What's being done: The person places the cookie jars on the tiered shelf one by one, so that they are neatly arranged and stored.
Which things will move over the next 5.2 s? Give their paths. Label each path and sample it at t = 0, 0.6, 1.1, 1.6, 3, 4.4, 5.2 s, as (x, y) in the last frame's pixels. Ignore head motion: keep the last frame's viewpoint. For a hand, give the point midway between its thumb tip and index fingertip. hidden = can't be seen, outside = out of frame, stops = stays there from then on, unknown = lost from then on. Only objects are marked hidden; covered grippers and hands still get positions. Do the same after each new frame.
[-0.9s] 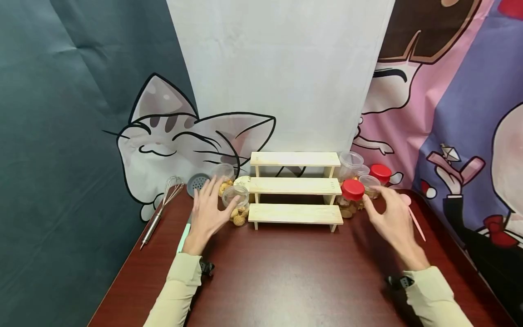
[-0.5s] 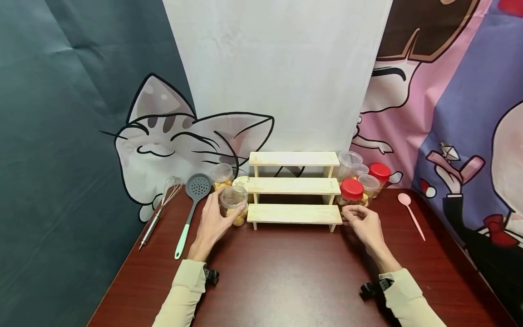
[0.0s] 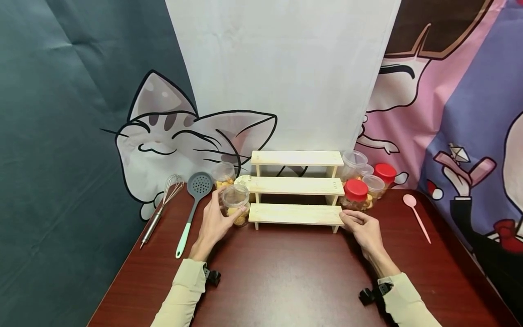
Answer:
wide clear jar of round cookies: (236, 203) (240, 184) (272, 173) (305, 159) (328, 143) stops
left hand: (234, 198) (239, 177) (269, 161) (304, 150) (321, 152) (250, 168) (218, 176)

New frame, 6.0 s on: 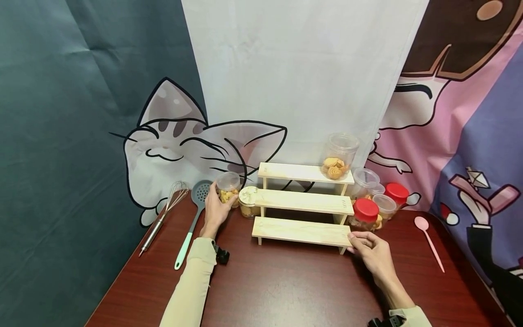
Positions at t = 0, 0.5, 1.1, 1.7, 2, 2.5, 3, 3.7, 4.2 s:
wide clear jar of yellow cookies: (229, 189) (226, 184) (234, 165) (260, 153) (282, 155) (309, 156) stops
left hand: (225, 188) (222, 182) (230, 163) (256, 148) (280, 150) (307, 151) (309, 150) (268, 175) (244, 192)

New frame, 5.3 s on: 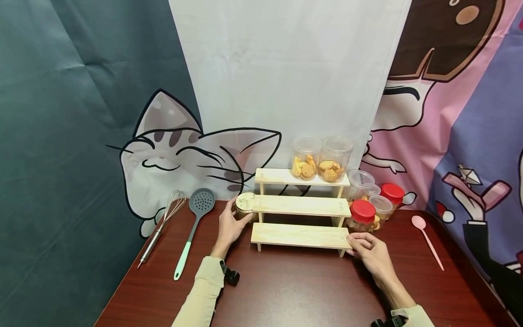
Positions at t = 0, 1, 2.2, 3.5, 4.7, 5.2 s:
gold-lidded glass cookie jar: (246, 206) (235, 193) (268, 163) (276, 162) stops
left hand: (244, 205) (231, 188) (264, 157) (272, 159) (256, 220) (255, 222)
right hand: (348, 239) (348, 238) (348, 240) (348, 241) (358, 232) (367, 209)

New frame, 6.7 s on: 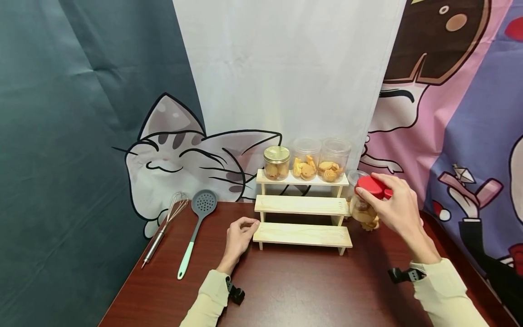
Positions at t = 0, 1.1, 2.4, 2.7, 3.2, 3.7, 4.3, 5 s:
red-lidded cookie jar: (366, 198) (299, 191) (287, 189) stops
small clear cookie jar: (372, 222) (372, 222) (372, 222) (372, 222) (372, 222) (376, 211) stops
right hand: (366, 183) (295, 177) (294, 179) (317, 184) (362, 198) (385, 204) (378, 205) (378, 198)

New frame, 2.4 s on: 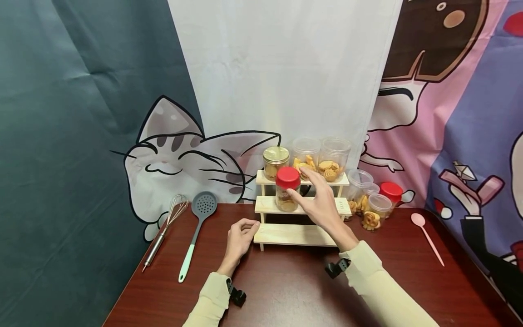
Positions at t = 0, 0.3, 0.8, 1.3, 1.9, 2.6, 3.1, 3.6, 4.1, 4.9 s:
small clear cookie jar: (375, 212) (375, 212) (375, 212) (377, 210) (376, 210) (376, 206) (369, 192) (337, 191) (320, 190) (320, 189)
right hand: (294, 180) (317, 184) (363, 197) (386, 203) (379, 204) (379, 197) (374, 183) (341, 179) (322, 179) (322, 192)

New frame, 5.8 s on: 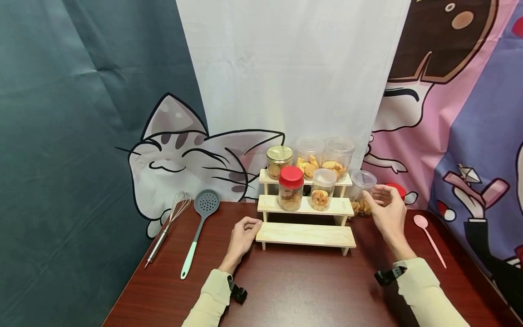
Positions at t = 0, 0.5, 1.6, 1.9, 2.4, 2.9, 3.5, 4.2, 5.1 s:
small clear cookie jar: (323, 189) (323, 189) (323, 189) (323, 189) (323, 189) (317, 189) (310, 189) stops
tall clear cookie jar with star: (360, 192) (360, 191) (361, 193) (364, 194) (370, 186) (345, 183) (337, 182) stops
right hand: (370, 190) (368, 186) (365, 186) (370, 185) (375, 173) (350, 168) (342, 169) (348, 175) (379, 187)

